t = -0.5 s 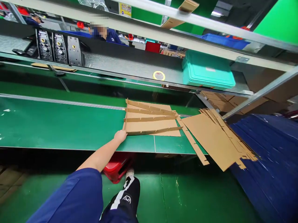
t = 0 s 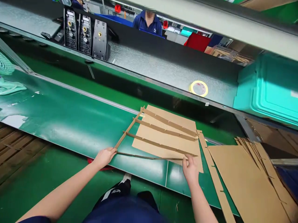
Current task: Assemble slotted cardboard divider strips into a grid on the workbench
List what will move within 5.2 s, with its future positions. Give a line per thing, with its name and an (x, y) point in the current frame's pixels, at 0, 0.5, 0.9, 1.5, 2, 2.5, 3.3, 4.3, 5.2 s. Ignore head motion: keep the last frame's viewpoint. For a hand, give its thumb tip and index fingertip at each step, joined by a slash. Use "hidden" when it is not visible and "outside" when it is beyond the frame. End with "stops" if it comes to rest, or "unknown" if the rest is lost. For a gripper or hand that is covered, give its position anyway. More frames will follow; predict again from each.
partly assembled cardboard divider grid: (156, 136) (153, 140) (146, 150) (148, 146) (147, 145) (141, 143) (149, 147) (155, 144) (146, 141)
slotted cardboard strip: (214, 175) (214, 175) (214, 175) (214, 175) (214, 175) (214, 175) (210, 169) (156, 149) (186, 161)
left hand: (115, 153)/(117, 153) (123, 146)/(120, 152) (111, 150)/(112, 151) (142, 147)/(142, 148) (159, 123)/(162, 121) (156, 120)/(153, 120) (121, 142)/(117, 134) (112, 152)/(114, 146) (110, 152)/(114, 146)
right hand: (185, 160)/(185, 157) (182, 129)/(183, 127) (177, 138)/(177, 141) (172, 142)/(171, 143) (155, 185)/(160, 169) (157, 182)/(161, 175) (221, 191)/(223, 191) (139, 162)/(140, 161) (171, 179)/(174, 176)

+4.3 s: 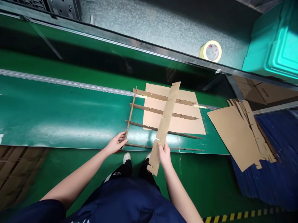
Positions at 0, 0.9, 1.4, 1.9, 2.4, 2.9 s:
partly assembled cardboard divider grid: (161, 121) (151, 121) (152, 115) stops
slotted cardboard strip: (164, 126) (196, 130) (221, 125) (222, 135) (222, 133) (235, 134)
slotted cardboard strip: hidden hidden hidden hidden (260, 127) (267, 125)
right hand: (159, 142)/(157, 140) (189, 147)/(188, 144) (221, 149)/(221, 141) (239, 151)/(238, 146) (261, 138)/(270, 137) (266, 135)/(269, 130)

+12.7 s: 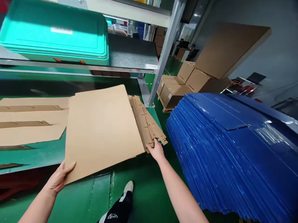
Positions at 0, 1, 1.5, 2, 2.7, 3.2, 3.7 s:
stack of flat cardboard sheets: (102, 131) (116, 135) (119, 138) (119, 138) hidden hidden hidden
slotted cardboard strip: hidden (193, 159) outside outside outside outside outside
left hand: (80, 166)/(76, 155) (133, 163)/(124, 155) outside/(195, 220) outside outside outside outside
right hand: (150, 146)/(155, 140) (213, 212)/(231, 206) unknown

